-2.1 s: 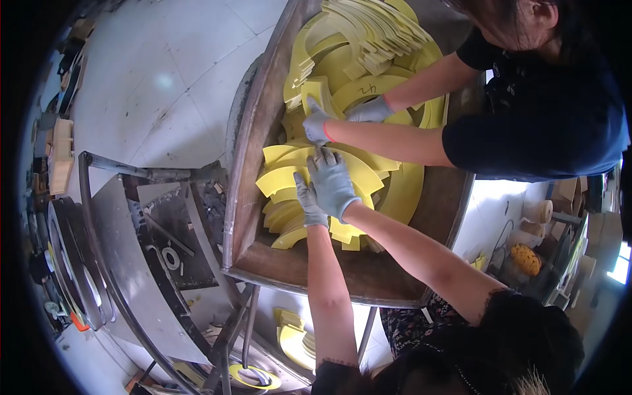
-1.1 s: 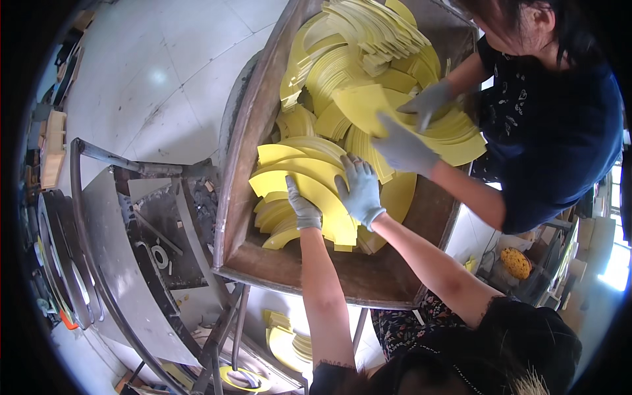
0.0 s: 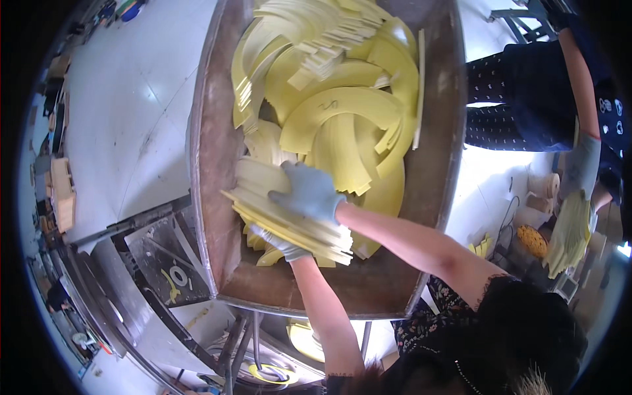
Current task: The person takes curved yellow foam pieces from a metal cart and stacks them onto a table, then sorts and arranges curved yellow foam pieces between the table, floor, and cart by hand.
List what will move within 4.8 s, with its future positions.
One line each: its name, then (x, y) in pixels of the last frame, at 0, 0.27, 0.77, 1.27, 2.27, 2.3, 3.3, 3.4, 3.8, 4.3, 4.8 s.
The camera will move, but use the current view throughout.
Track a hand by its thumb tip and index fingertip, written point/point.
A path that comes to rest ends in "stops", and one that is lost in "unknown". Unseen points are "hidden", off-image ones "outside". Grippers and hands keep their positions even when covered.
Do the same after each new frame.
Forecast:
stack of wide yellow foam arcs marked 40: (291, 212) (314, 259) (520, 344) (518, 317) (466, 359) (464, 362) outside stops
bundle of yellow foam arcs: hidden hidden (437, 338) (437, 338) (437, 338) (437, 338) (437, 338) (437, 338) (437, 338) (437, 338) (431, 322)
left hand: (252, 223)/(264, 197) (341, 235)/(350, 212) (571, 282)/(570, 278) (528, 314)/(529, 312) (477, 365)/(464, 357) (474, 368)/(462, 360) outside outside outside (418, 365)/(417, 361) (430, 323)/(432, 312)
right hand: (273, 195)/(287, 174) (324, 267)/(336, 220) (509, 335)/(510, 300) (519, 321)/(499, 309) (465, 378)/(451, 365) (462, 381)/(448, 367) outside outside outside (421, 376)/(420, 372) (419, 327)/(416, 319)

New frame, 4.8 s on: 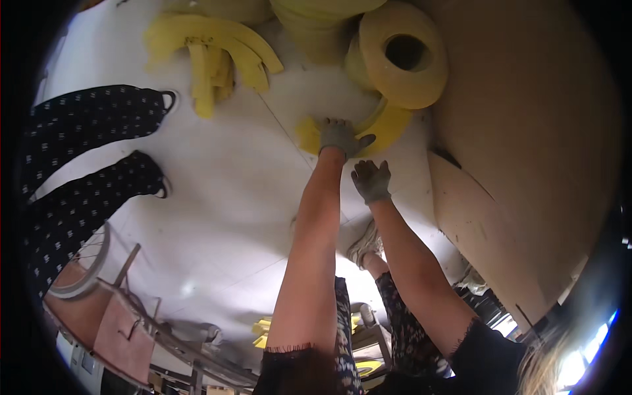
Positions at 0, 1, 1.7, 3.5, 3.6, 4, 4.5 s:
bundle of yellow foam arcs: (363, 138) (355, 223) hidden (590, 327) (589, 321) (564, 305) (583, 320)
narrow yellow foam arc: hidden hidden hidden hidden hidden (570, 301) (579, 325)
left hand: (371, 138)/(346, 121) (363, 240)/(356, 226) unknown
right hand: (385, 159)/(365, 157) (378, 235)/(356, 227) unknown

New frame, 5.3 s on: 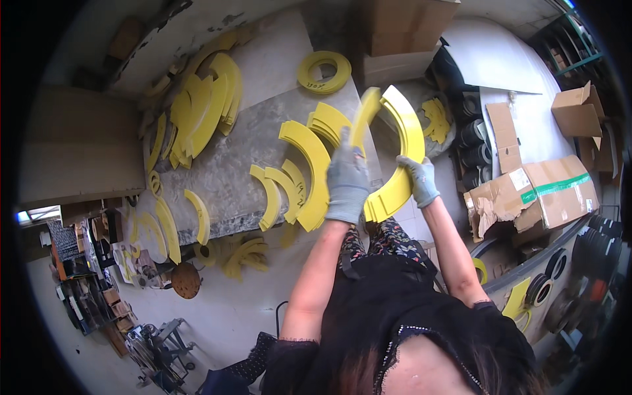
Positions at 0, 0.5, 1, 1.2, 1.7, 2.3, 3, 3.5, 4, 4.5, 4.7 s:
bundle of long yellow foam arcs: (409, 150) (400, 148) (324, 148) (328, 148) (326, 153) (321, 155) stops
narrow yellow foam arc: (363, 117) (328, 133) hidden hidden hidden hidden hidden hidden hidden hidden hidden
small yellow foam arcs marked 19-21: (293, 184) (293, 184) (291, 183) (297, 182) (271, 189) (287, 187) (280, 200) stops
small yellow foam arcs marked 17: (201, 214) (201, 214) (201, 214) (201, 214) (201, 214) (201, 214) (201, 214) (201, 214) (213, 202) (204, 229) (198, 232)
left hand: (357, 152)/(345, 132) (342, 164)/(333, 151) (303, 199)/(293, 201) (299, 199)/(293, 199) (277, 207)/(272, 197) (300, 204)/(285, 195) (303, 282)/(293, 277) (344, 336)/(348, 335) (269, 323)/(274, 321) (217, 247)/(220, 242) (213, 253)/(216, 250)
right hand: (398, 157)/(404, 155) (396, 157)/(400, 153) (315, 161)/(336, 149) (317, 170)/(337, 145) (307, 197)/(303, 180) (300, 231)/(293, 219) (298, 273)/(292, 268) (224, 237)/(230, 222) (212, 201)/(218, 191) (210, 228)/(215, 216) (203, 233)/(204, 221)

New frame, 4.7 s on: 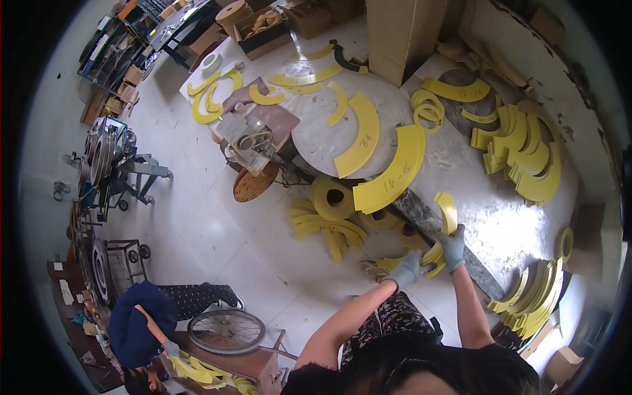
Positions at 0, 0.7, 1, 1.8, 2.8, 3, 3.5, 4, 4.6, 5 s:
small yellow foam arcs marked 17: (446, 231) (376, 91) (395, 95) hidden hidden hidden hidden hidden hidden hidden
flat yellow foam arc marked 90: (304, 80) (304, 80) (298, 80) (285, 78) (390, 361) (411, 379) (492, 364) (561, 319) hidden hidden
left hand: (434, 264)/(423, 255) (286, 268)/(277, 259) (310, 303)/(305, 299) (331, 340)/(329, 340) (388, 339)/(388, 332) (406, 357)/(413, 353) (482, 352)/(483, 346) (464, 347)/(460, 342) (392, 375)/(390, 373) (358, 375)/(361, 375)
right hand: (439, 231)/(451, 224) (374, 94)/(383, 85) (307, 93)/(305, 70) (283, 86)/(283, 72) (406, 363)/(397, 351) (428, 374)/(422, 364) (487, 371)/(491, 353) (547, 331)/(556, 323) (451, 367)/(447, 362) (367, 375)/(356, 366)

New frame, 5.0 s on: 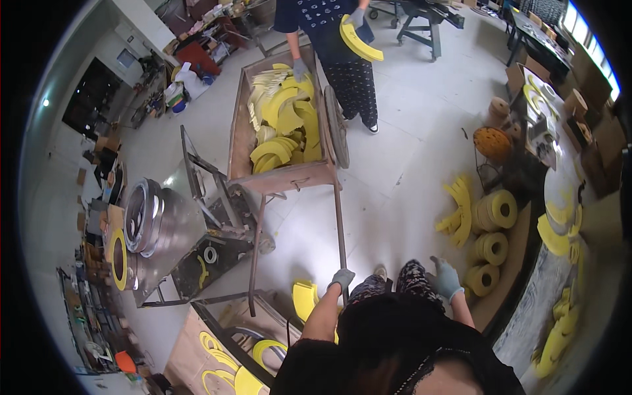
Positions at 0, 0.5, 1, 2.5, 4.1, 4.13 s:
thick stack of yellow foam arcs: (273, 153) (273, 153) (273, 153) (274, 150) (264, 135) (264, 137)
left hand: (352, 275)/(350, 278) (350, 216)/(349, 222) (329, 184)/(330, 184) (273, 155)/(270, 165) (273, 139)/(278, 135) (273, 139)/(277, 135)
right hand: (428, 276)/(433, 260) (419, 184)/(418, 183) (337, 122)/(326, 114) (279, 149)/(287, 143) (288, 129)/(287, 130) (288, 130)/(287, 131)

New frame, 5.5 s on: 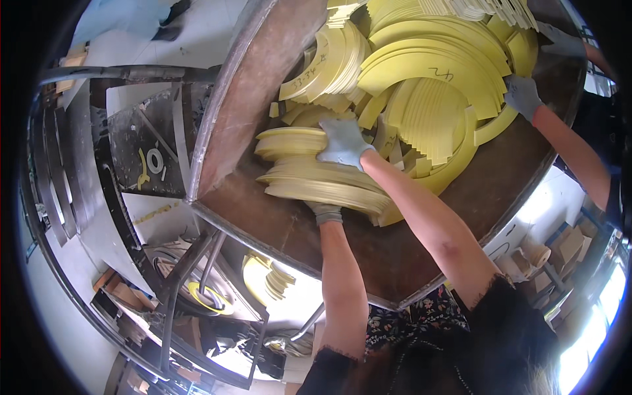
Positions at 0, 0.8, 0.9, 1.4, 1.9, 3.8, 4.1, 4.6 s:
thick stack of yellow foam arcs: (324, 170) (345, 233) (352, 269) (376, 348) (365, 386) (377, 388) (374, 387) (373, 392)
left hand: (299, 181)/(312, 165) (316, 240)/(339, 220) (321, 264)/(345, 243) (342, 365)/(354, 347) outside/(349, 389) outside/(376, 394) outside outside/(383, 394)
right hand: (320, 154)/(322, 127) (374, 272)/(392, 240) (383, 321)/(405, 302) (375, 348)/(369, 332) (362, 394)/(352, 390) (371, 389)/(375, 385) (368, 387)/(369, 381) (364, 394)/(365, 391)

